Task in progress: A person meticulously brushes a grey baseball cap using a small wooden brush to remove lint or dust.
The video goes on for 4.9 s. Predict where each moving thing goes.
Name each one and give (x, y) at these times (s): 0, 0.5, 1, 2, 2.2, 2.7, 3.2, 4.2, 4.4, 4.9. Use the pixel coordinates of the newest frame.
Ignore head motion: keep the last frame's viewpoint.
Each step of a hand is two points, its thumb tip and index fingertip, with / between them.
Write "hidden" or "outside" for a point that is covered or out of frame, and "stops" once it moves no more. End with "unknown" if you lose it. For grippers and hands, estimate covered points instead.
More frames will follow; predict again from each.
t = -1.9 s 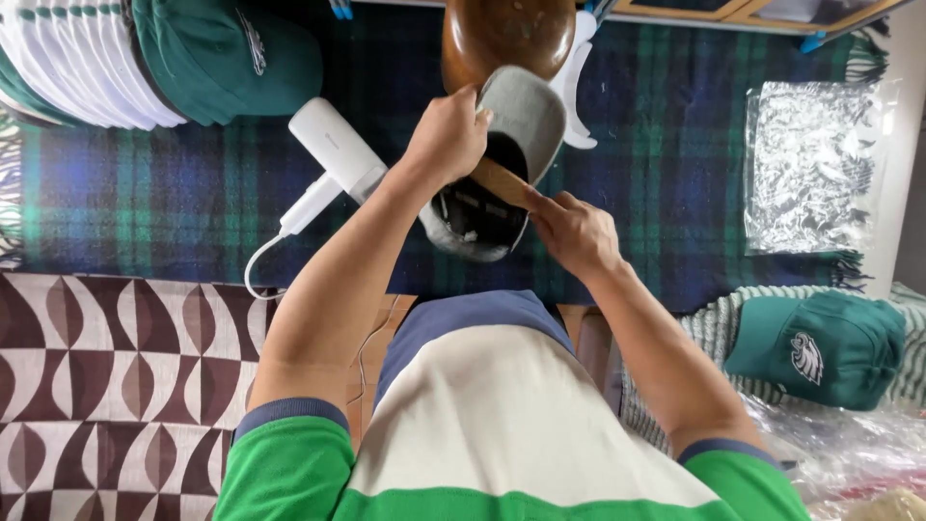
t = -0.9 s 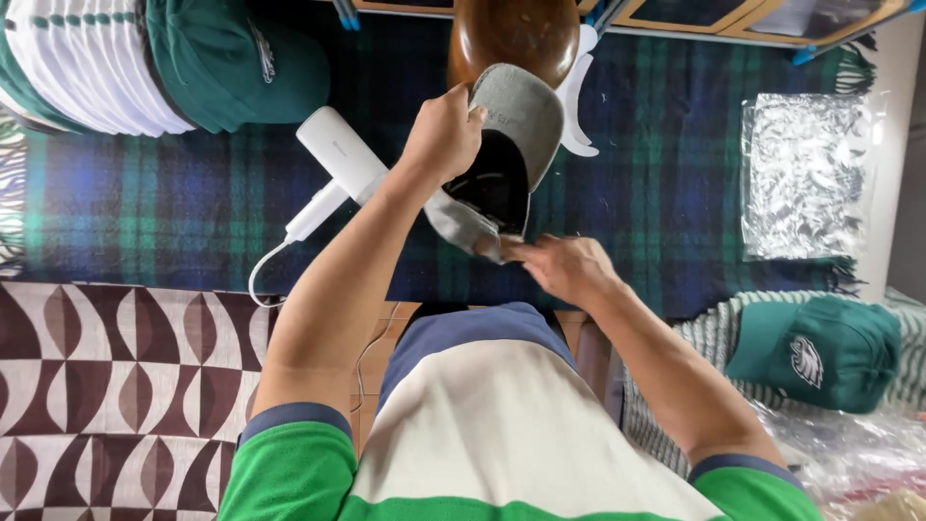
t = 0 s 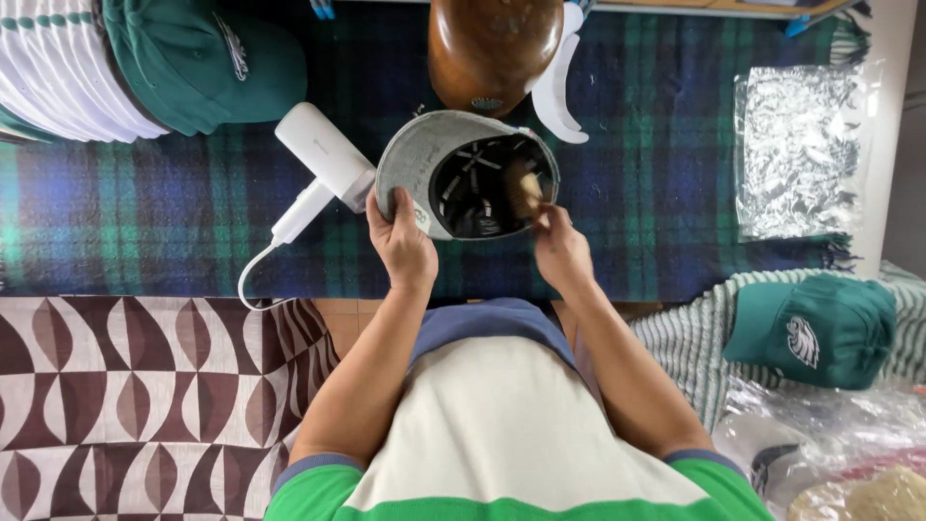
grey baseball cap: (466, 175) (467, 177) (465, 172) (476, 167) (473, 159) (475, 133) (490, 164) (486, 172) (482, 169) (497, 178)
small wooden brush: (531, 195) (459, 212) (512, 193) (474, 205) (530, 188) (523, 192) (497, 204) (482, 250) (499, 237) (502, 204)
left hand: (403, 189)/(395, 176) (388, 197)/(386, 186) (393, 192)/(392, 184) (409, 182)/(410, 174) (408, 153)/(402, 141) (434, 123)/(433, 107) (463, 110)/(458, 106) (480, 108)/(490, 80) (469, 102)/(484, 105) (503, 101)/(499, 115)
right hand: (531, 227)/(537, 211) (478, 248)/(473, 231) (515, 232)/(522, 212) (489, 244)/(490, 228) (540, 225)/(547, 201) (546, 229)/(539, 214) (524, 237)/(512, 210) (518, 259)/(482, 252) (546, 258)/(541, 261) (534, 238)/(522, 214)

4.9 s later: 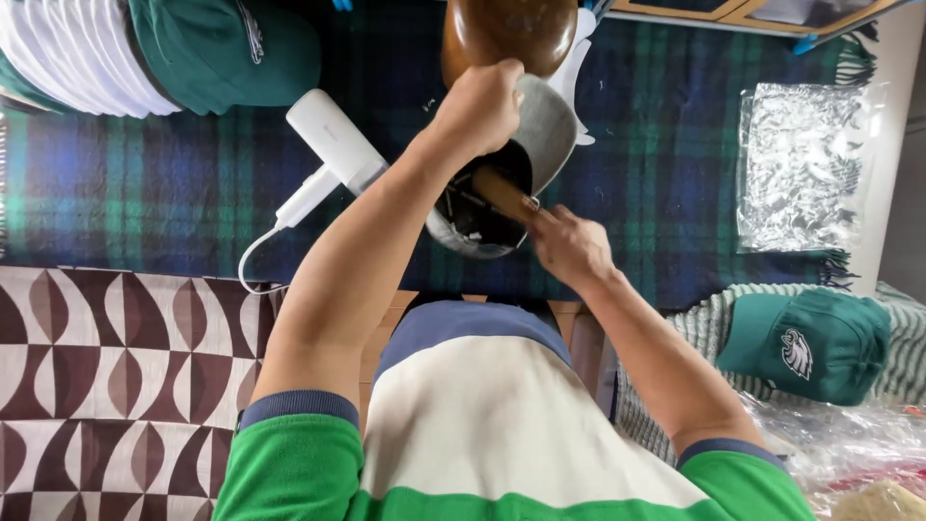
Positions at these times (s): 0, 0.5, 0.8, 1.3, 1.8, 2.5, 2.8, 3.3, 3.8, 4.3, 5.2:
grey baseball cap: (503, 168) (489, 185) (500, 182) (492, 187) (483, 192) (540, 183) (493, 165) (490, 176) (496, 219) (482, 227) (498, 204)
small wooden brush: (506, 197) (580, 201) (532, 209) (525, 172) (537, 195) (511, 149) (469, 222) (589, 180) (485, 170) (544, 133) (608, 201)
left hand: (515, 92)/(509, 105) (451, 245)/(424, 210) (454, 222)/(441, 199) (450, 230)/(442, 222) (440, 226)/(433, 219) (474, 217)/(471, 202) (433, 211)/(433, 197) (441, 219)/(434, 193) (445, 241)/(453, 212) (425, 228)/(428, 203) (453, 241)/(424, 220)
right hand: (536, 232)/(526, 208) (599, 243)/(597, 218) (547, 244)/(548, 226) (535, 205)/(541, 190) (548, 223)/(554, 210) (503, 196)/(508, 204) (493, 258)/(499, 238) (594, 225)/(608, 204) (511, 208)/(518, 192) (551, 172)/(565, 182) (535, 188)/(559, 169)

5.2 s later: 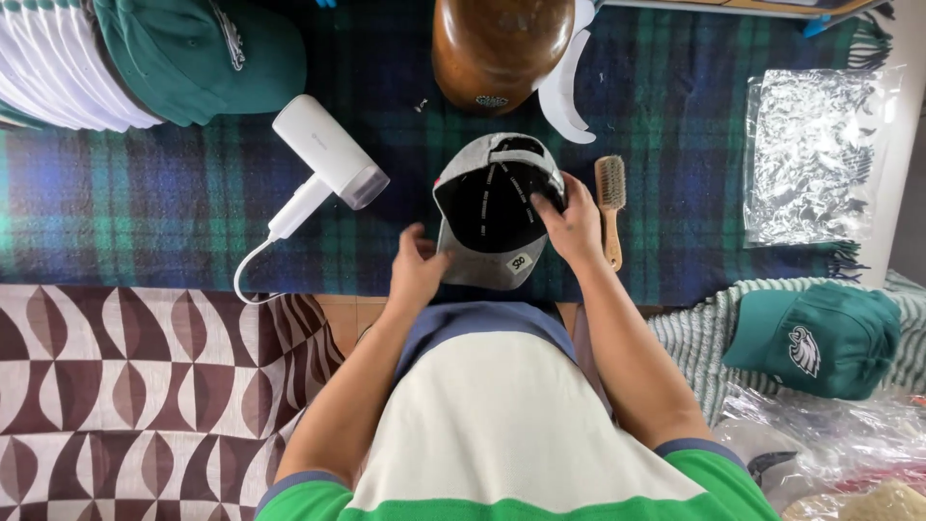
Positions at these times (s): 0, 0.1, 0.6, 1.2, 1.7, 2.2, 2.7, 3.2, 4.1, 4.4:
grey baseball cap: (496, 210) (492, 210) (489, 192) (502, 194) (481, 187) stops
white curved cap insert: (563, 82) (563, 82) (563, 82) (659, 168) (487, 204) (482, 201) (493, 197) (495, 191) (503, 192) (508, 192)
left hand: (451, 249)/(422, 228) (457, 212)/(419, 184) (430, 179)/(431, 175) (452, 198)/(431, 155) (433, 167)/(430, 185) (455, 192)/(458, 187) (460, 162)/(465, 177) (455, 163)/(458, 177) (450, 167)/(454, 175) (459, 162)/(461, 166)
right hand: (534, 194)/(559, 172) (542, 186)/(554, 171) (590, 127)/(597, 122) (715, 208)/(721, 205) (552, 198)/(545, 193) (508, 199)/(505, 179) (530, 190)/(523, 177) (464, 240)/(469, 218) (456, 223)/(453, 219) (452, 222)/(455, 215)

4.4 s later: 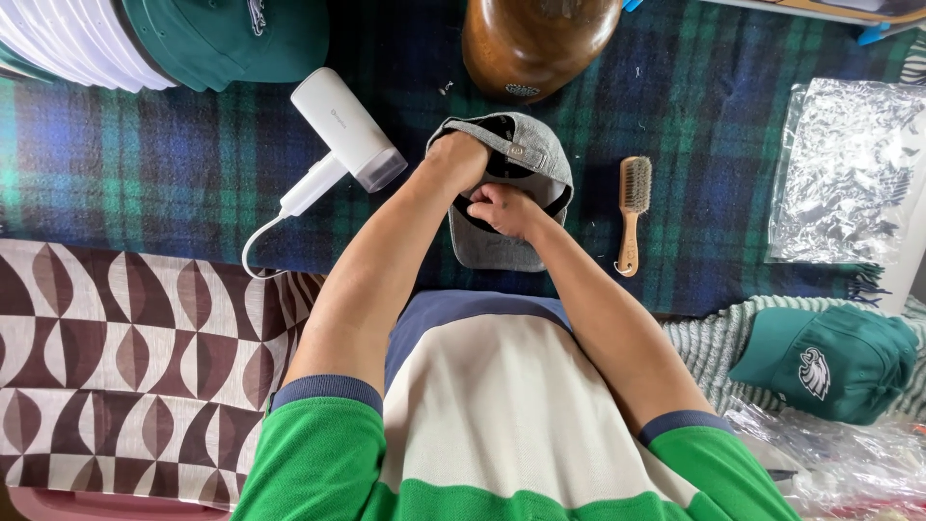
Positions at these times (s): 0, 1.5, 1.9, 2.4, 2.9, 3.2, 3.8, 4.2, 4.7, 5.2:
grey baseball cap: (505, 181) (512, 186) (528, 188) (524, 186) stops
left hand: (481, 149)/(482, 153) (502, 163)/(498, 165) (526, 171)/(520, 166) (518, 178)/(518, 168) (515, 181)/(514, 174) (516, 181)/(515, 171) (515, 185)/(516, 163) (517, 181)/(519, 178) (515, 177)/(520, 171) (509, 186)/(512, 200)
right hand: (468, 211)/(471, 204) (562, 201)/(562, 191) (567, 208)/(574, 212) (536, 225)/(544, 227) (517, 234)/(526, 232) (513, 234)/(528, 236) (540, 215)/(550, 204) (534, 226)/(535, 219) (551, 214)/(560, 219) (565, 202)/(575, 212)

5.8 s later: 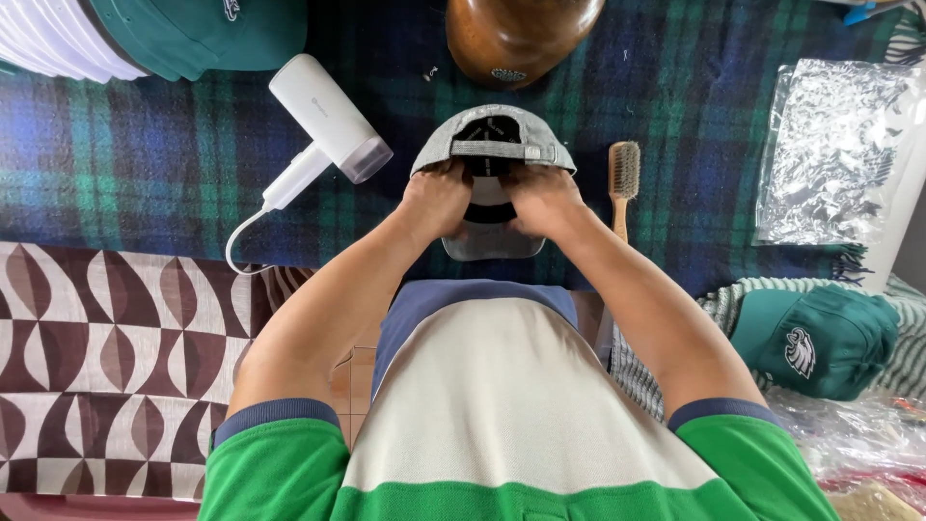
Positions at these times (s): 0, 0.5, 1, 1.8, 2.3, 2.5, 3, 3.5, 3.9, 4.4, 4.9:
grey baseball cap: (493, 178) (490, 185) (492, 182) (526, 225) (542, 9) (539, 8) (528, 20) (524, 76) (507, 167) stops
left hand: (471, 217)/(465, 180) (462, 200)/(459, 200) (430, 175)/(423, 158) (507, 168)/(519, 150) outside outside outside outside (443, 100)/(437, 67) (457, 58)/(463, 55) (442, 202)/(444, 197)
right hand: (507, 227)/(508, 189) (501, 232)/(514, 200) (497, 156)/(505, 142) (536, 166)/(539, 167) outside outside outside (619, 26)/(608, 26) (593, 124)/(581, 113) (565, 82)/(547, 78) (551, 210)/(553, 197)

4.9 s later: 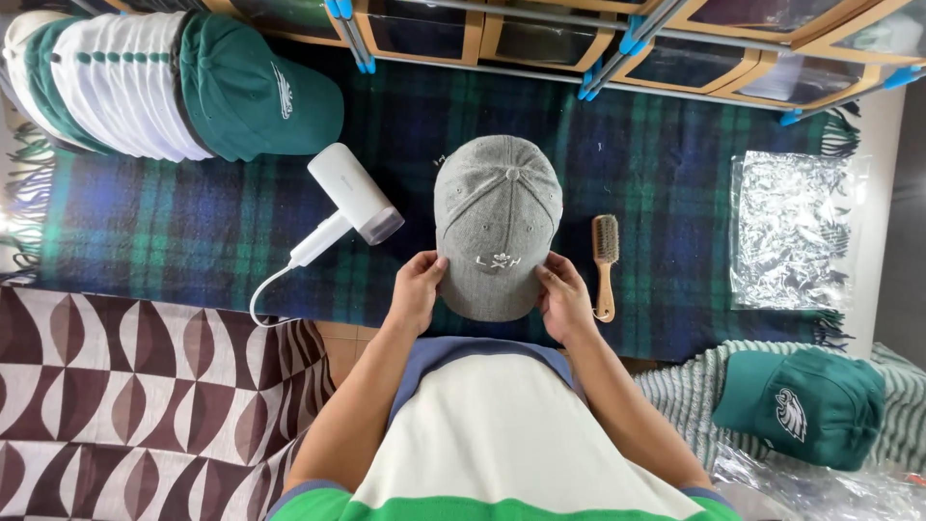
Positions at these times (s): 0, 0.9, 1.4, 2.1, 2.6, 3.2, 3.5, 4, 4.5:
small wooden brush: (605, 259) (605, 259) (605, 259) (601, 243) (530, 141) (567, 141) (534, 124) (575, 121) (571, 214)
left hand: (444, 258)/(446, 254) (472, 134)/(484, 141) (478, 132)/(474, 142) (510, 220)/(465, 170) (480, 208)/(461, 167) (427, 224)/(436, 238) (428, 213)/(418, 197) (473, 165)/(467, 140) (469, 162)/(465, 142)
right hand: (538, 266)/(541, 255) (518, 146)/(519, 152) (513, 144)/(512, 151) (591, 280)/(608, 279) (552, 232)/(549, 203) (578, 235)/(581, 212) (559, 216)/(554, 197) (594, 204)/(595, 187) (573, 262)/(570, 254)

